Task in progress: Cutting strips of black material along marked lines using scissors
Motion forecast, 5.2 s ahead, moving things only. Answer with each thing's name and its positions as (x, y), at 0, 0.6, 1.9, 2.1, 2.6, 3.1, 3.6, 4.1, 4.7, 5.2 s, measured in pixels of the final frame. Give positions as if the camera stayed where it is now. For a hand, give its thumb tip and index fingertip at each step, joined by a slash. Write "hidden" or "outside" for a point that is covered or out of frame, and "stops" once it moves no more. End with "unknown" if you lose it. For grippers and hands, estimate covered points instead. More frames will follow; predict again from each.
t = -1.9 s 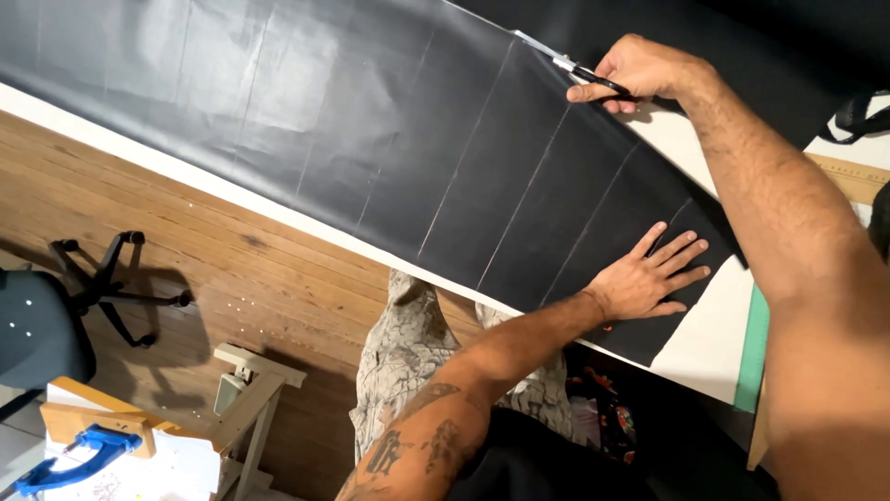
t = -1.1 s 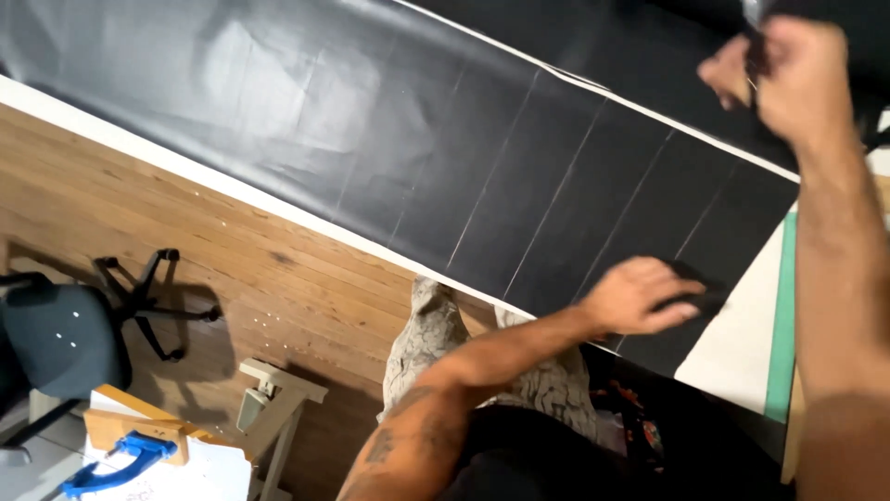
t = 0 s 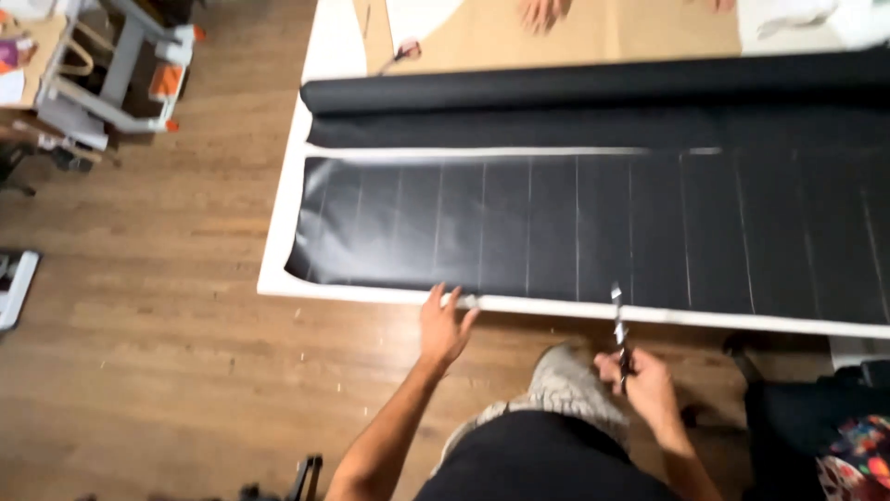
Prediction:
black-handled scissors: (620, 338) (445, 298) (296, 318) (296, 317) (300, 317) (298, 312) (295, 311) (297, 310) (292, 299) (292, 284)
left hand: (477, 310)/(458, 289) (313, 252)/(309, 237) (292, 284)/(296, 257) (293, 284)/(295, 256) (294, 285)/(296, 257) (292, 285)/(295, 256) (302, 249)/(297, 229) stops
right hand: (600, 362)/(608, 362) (425, 317)/(435, 321) (281, 326)/(284, 344) (279, 326)/(283, 345) (283, 326)/(287, 342) (283, 319)/(287, 337) (280, 319)/(282, 338) (283, 318)/(286, 337) (280, 303)/(281, 325) (281, 288)/(283, 309)

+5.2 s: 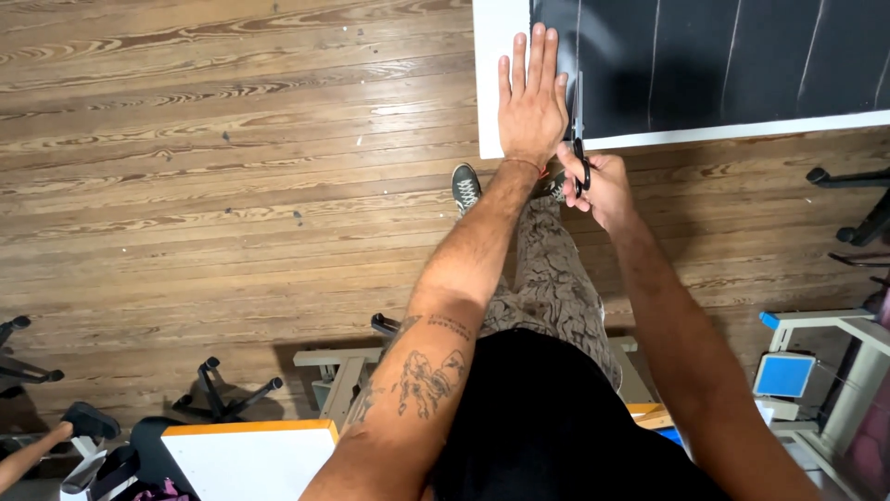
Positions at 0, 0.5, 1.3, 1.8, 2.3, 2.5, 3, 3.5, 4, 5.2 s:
black-handled scissors: (578, 136) (582, 109) (581, 61) (584, 15) outside outside outside outside (690, 202) (647, 175)
narrow wavy black strip: hidden outside outside outside outside outside outside outside outside (485, 37)
left hand: (563, 77)/(552, 34) (563, 77)/(553, 32) (561, 77)/(550, 30) (561, 77)/(551, 30) (567, 73)/(551, 28) (589, 79)/(551, 26) (596, 83)/(550, 26) (596, 80)/(550, 24) (558, 77)/(527, 33) (629, 65)/(614, 24)
right hand: (557, 147)/(569, 180) (562, 124)/(572, 157) (558, 73)/(565, 109) (555, 24)/(563, 67) outside/(569, 30) outside/(570, 13) outside outside (660, 222)/(652, 232) (625, 197)/(627, 219)

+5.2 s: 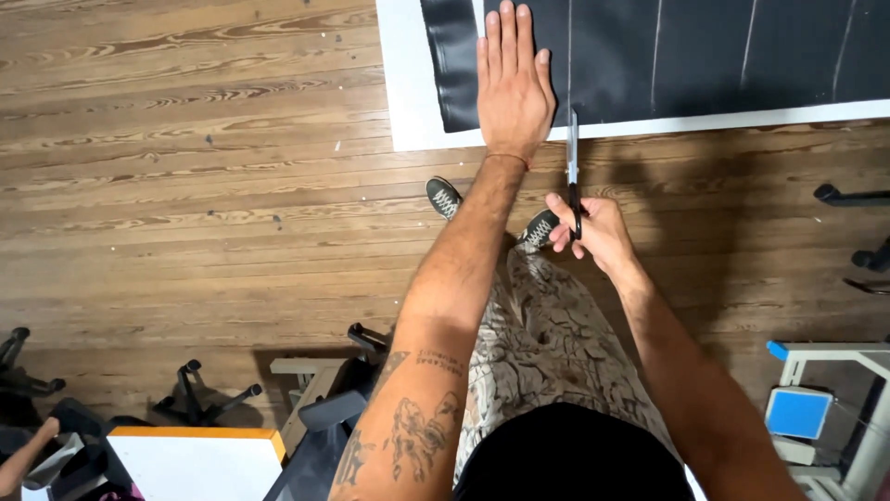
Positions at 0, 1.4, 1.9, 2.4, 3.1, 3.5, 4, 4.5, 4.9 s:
black-handled scissors: (573, 175) (572, 143) (572, 109) (572, 72) (570, 12) outside outside outside outside
left hand: (544, 54)/(522, 10) (543, 51)/(523, 6) (543, 50)/(522, 4) (542, 50)/(521, 4) (545, 46)/outside (564, 46)/outside (572, 49)/outside stops
right hand: (549, 198)/(555, 223) (545, 160)/(553, 198) (546, 129)/(555, 165) (545, 93)/(555, 133) (540, 27)/(556, 72) outside/(560, 42) outside outside outside

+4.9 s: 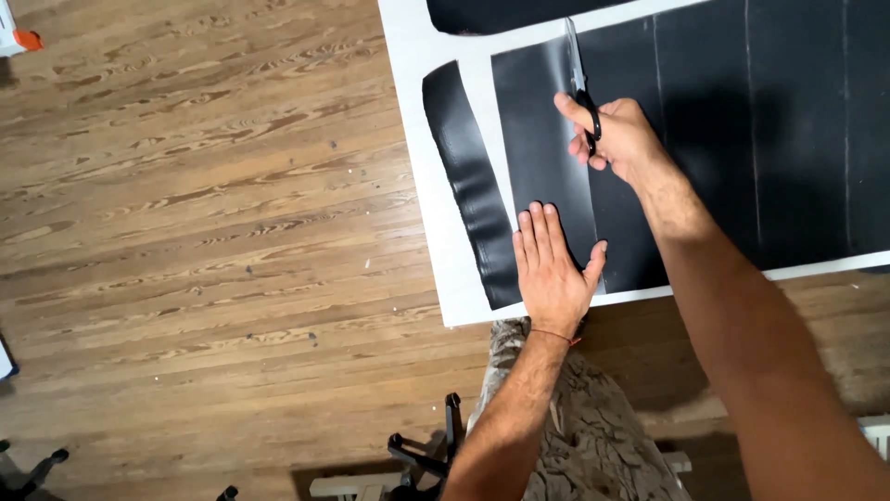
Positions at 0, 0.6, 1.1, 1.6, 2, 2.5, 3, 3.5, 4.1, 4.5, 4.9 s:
black-handled scissors: (581, 88) (716, 333) (704, 344) (695, 335) (696, 332) (693, 327) (693, 316) (691, 309) (692, 289) (690, 271) (687, 246)
wide black rectangular strip: (545, 170) (503, 145) (501, 176) stops
left hand: (605, 242)/(549, 206) (557, 232)/(529, 203) (657, 219)/(624, 189) (649, 226)/(624, 195) stops
right hand: (556, 93)/(576, 130) (696, 350)/(702, 377) (687, 363)/(703, 391) (675, 354)/(687, 382) (674, 351)/(690, 379) (671, 344)/(685, 369) (673, 335)/(687, 363) (670, 321)/(683, 349) (667, 304)/(685, 335) (666, 289)/(683, 320) (662, 260)/(678, 288)

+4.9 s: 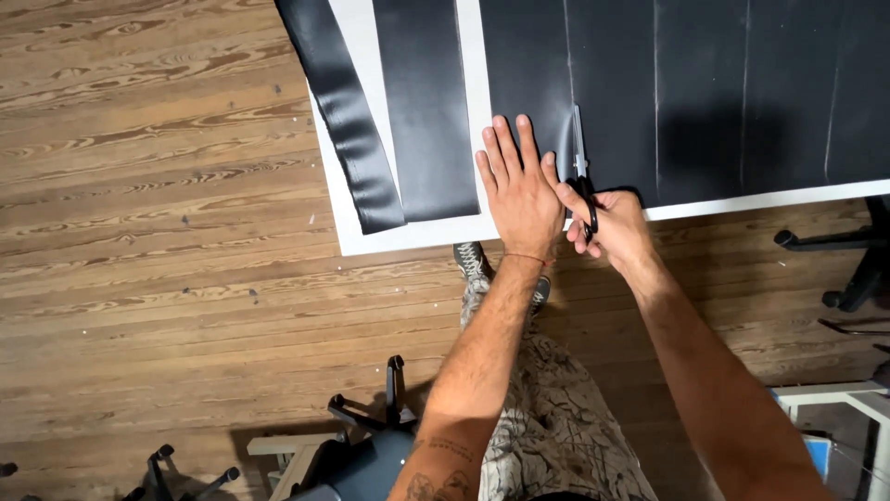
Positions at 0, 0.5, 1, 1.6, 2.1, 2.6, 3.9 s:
black-handled scissors: (581, 173) (577, 131) (574, 91) (571, 35) outside (635, 89) (664, 255)
wide black rectangular strip: (528, 84) (528, 84) (528, 84) (528, 84) (528, 84) (513, 88) (473, 101)
left hand: (551, 154)/(522, 118) (550, 151)/(520, 114) (555, 150)/(520, 115) (589, 154)/(519, 114) (588, 154)/(518, 114) (575, 154)/(516, 114) (623, 141)/(599, 104)
right hand: (555, 186)/(574, 219) (553, 144)/(570, 179) (549, 103)/(566, 142) (545, 44)/(564, 90) outside/(560, 42) (601, 120)/(602, 151) (642, 276)/(647, 300)

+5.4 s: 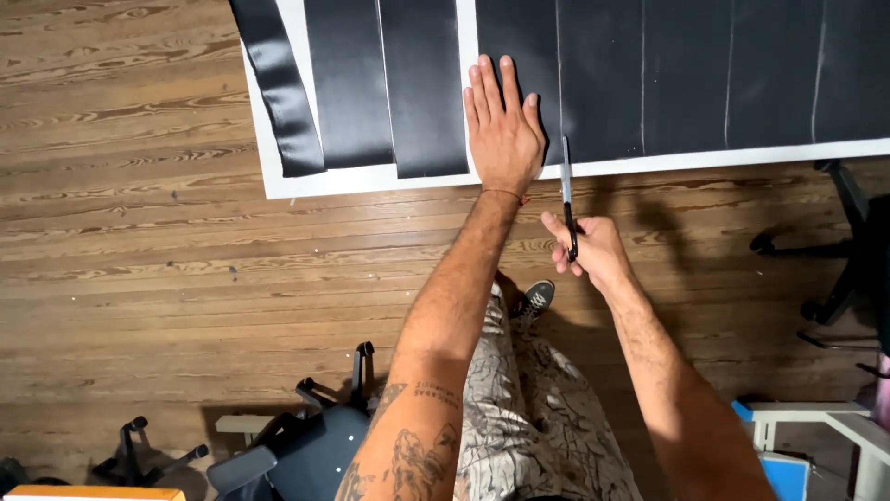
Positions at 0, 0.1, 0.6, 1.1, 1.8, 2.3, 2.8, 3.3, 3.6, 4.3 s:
black-handled scissors: (567, 199) (566, 202) (564, 192) (563, 171) (563, 131) (561, 96) (559, 55) (562, 9) outside outside
right hand: (543, 216)/(548, 237) (543, 216)/(551, 239) (542, 209)/(555, 238) (539, 182)/(556, 217) (539, 138)/(554, 174) (536, 104)/(552, 141) (535, 64)/(552, 104) (536, 19)/(554, 62) outside/(550, 27) outside

